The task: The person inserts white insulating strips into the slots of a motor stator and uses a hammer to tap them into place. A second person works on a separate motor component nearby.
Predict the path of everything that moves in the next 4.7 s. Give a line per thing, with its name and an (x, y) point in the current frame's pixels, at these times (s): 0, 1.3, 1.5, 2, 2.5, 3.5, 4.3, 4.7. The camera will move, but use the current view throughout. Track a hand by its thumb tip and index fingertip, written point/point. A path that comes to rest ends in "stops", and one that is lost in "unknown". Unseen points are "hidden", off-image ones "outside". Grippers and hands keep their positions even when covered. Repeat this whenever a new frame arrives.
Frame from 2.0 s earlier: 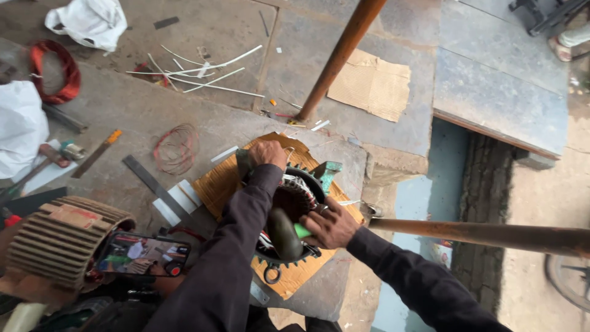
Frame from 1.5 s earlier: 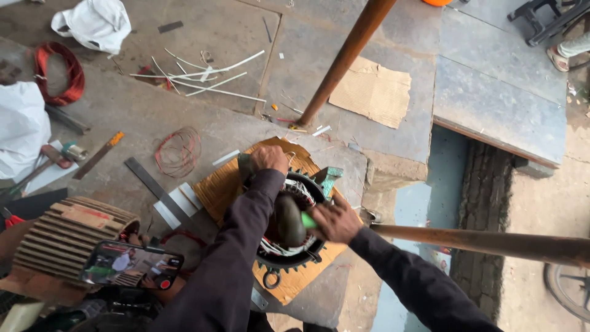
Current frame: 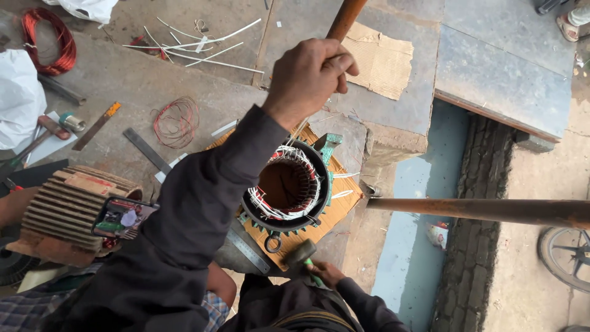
white lacing cord: (297, 132) (314, 93) (311, 85) (308, 92) (313, 91) (305, 97) (308, 96) (305, 84)
left hand: (351, 55)/(353, 69) (320, 52)/(320, 67) (299, 118)/(292, 118) (280, 142)/(278, 144) (280, 139)/(278, 142) (278, 150)/(278, 149) (278, 152)/(275, 143) (279, 146)/(278, 139)
right hand: (304, 263)/(303, 259) (345, 65)/(333, 71) (339, 25)/(326, 28) (337, 20)/(325, 23) (344, 18)/(332, 22) (339, 23)/(326, 27) (339, 26)/(326, 33) (330, 33)/(317, 26)

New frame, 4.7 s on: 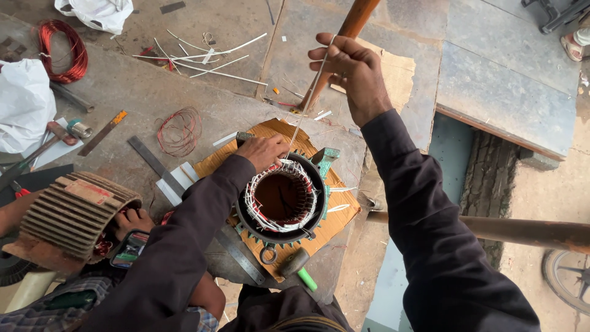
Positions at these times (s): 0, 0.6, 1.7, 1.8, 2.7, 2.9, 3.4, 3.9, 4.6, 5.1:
white lacing cord: (308, 100) (313, 125) (306, 111) (307, 112) (307, 118) (307, 113) (304, 107) (304, 112) (300, 128) (300, 125)
left hand: (282, 158)/(280, 152) (273, 154)/(274, 152) (280, 169)/(273, 165) (276, 164)/(271, 166) (280, 159)/(272, 161) (279, 160)/(272, 161) (271, 154)/(274, 160) (282, 176)/(275, 173) (282, 173)/(278, 177) (269, 162)/(272, 162)
right hand: (332, 52)/(319, 45) (343, 72)/(331, 66) (342, 45)/(329, 53) (343, 47)/(329, 55) (342, 52)/(329, 57) (343, 53)/(329, 58) (325, 65)/(310, 53) (325, 68)/(312, 57) (318, 91)/(308, 81) (319, 84)/(308, 80)

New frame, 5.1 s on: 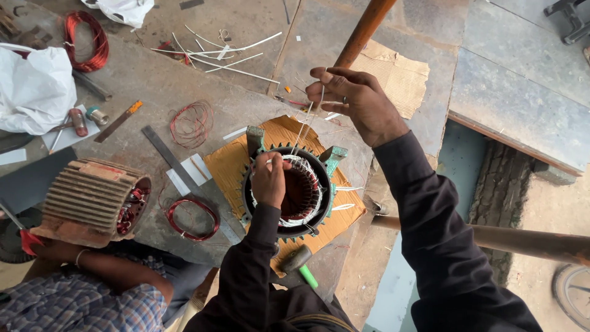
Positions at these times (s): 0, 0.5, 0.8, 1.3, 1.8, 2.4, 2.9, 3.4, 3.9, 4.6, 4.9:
white lacing cord: (308, 120) (299, 125) (289, 134) (313, 103) (300, 95) (280, 158) stops
left hand: (276, 156)/(279, 158) (282, 133)/(285, 130) (282, 105)/(293, 104) (309, 22)/(323, 16) (312, 20)/(319, 16) (276, 134)/(283, 134) (279, 132)/(286, 129) (282, 141)/(286, 146) (287, 171)/(282, 168) (292, 169)/(287, 172) (286, 170)/(288, 170)
right hand: (327, 79)/(316, 76) (307, 82)/(301, 82) (295, 89)/(298, 84) (300, 113)/(293, 113) (296, 127)/(286, 130) (299, 136)/(300, 138) (306, 168)/(301, 163) (302, 168)/(302, 166) (286, 172)/(281, 162) (306, 178)/(299, 173) (301, 167)/(293, 169)

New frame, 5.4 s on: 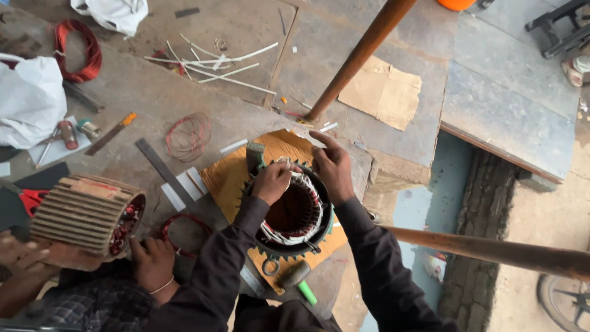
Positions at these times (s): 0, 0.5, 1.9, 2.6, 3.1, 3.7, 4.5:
white lacing cord: (294, 168) (294, 157) (295, 168) (295, 173) (294, 174) (291, 148) (299, 131)
left hand: (295, 171)/(298, 175) (295, 162)/(297, 164) outside/(336, 21) (284, 197)/(285, 189) (287, 197)/(284, 196) (299, 81)/(302, 110) (319, 57)/(328, 69)
right hand: (317, 156)/(312, 145) (300, 176)/(295, 170) (301, 161)/(301, 160) (299, 163)/(300, 164) (300, 163)/(301, 165) (300, 161)/(301, 163) (296, 152)/(288, 150)

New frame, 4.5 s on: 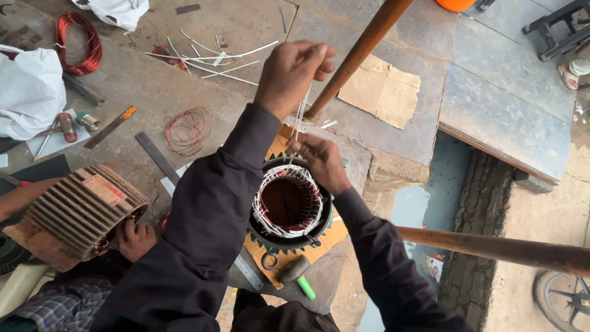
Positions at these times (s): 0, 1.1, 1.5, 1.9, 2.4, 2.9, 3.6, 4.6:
rubber mallet with green handle: (298, 275) (298, 275) (298, 275) (298, 275) (298, 275) (298, 275) (303, 279) (292, 203)
white lacing cord: (299, 124) (285, 160) (283, 161) (285, 158) (285, 161) (289, 166) (274, 158) (280, 160)
left hand: (320, 50)/(328, 62) (286, 120)/(294, 126) (289, 124)/(295, 129) (290, 125)/(297, 129) (292, 119)/(298, 126) (300, 124)/(304, 129) (265, 109)/(266, 109) (263, 108)/(264, 110)
right hand: (294, 146)/(287, 145) (301, 181)/(297, 166) (299, 184)/(297, 168) (302, 178)/(296, 167) (297, 183)/(297, 165) (329, 209)/(330, 196) (303, 297)/(310, 284) (316, 192)/(301, 191)

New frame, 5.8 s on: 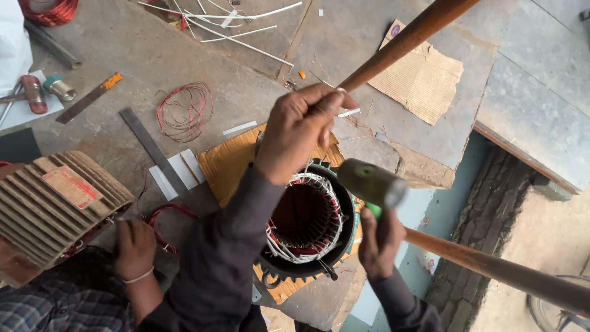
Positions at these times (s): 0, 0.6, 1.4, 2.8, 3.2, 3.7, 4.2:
rubber mallet with green handle: (372, 192) (344, 187) (340, 194) (328, 295) (346, 309) (386, 177) (309, 164)
white lacing cord: (308, 166) (331, 140) (368, 99) (307, 136) (302, 164) (297, 156) (297, 156)
left hand: (334, 103)/(347, 115) (352, 110)/(362, 116) (362, 113)/(372, 120) (313, 88)/(295, 83) (288, 121)/(277, 116) (285, 138)/(277, 140) unknown
right hand: (369, 211)/(370, 197) (337, 209)/(344, 196) (334, 210)/(350, 199) (336, 303)/(334, 302) (356, 312)/(352, 310) (392, 185)/(385, 177) (313, 172)/(316, 159)

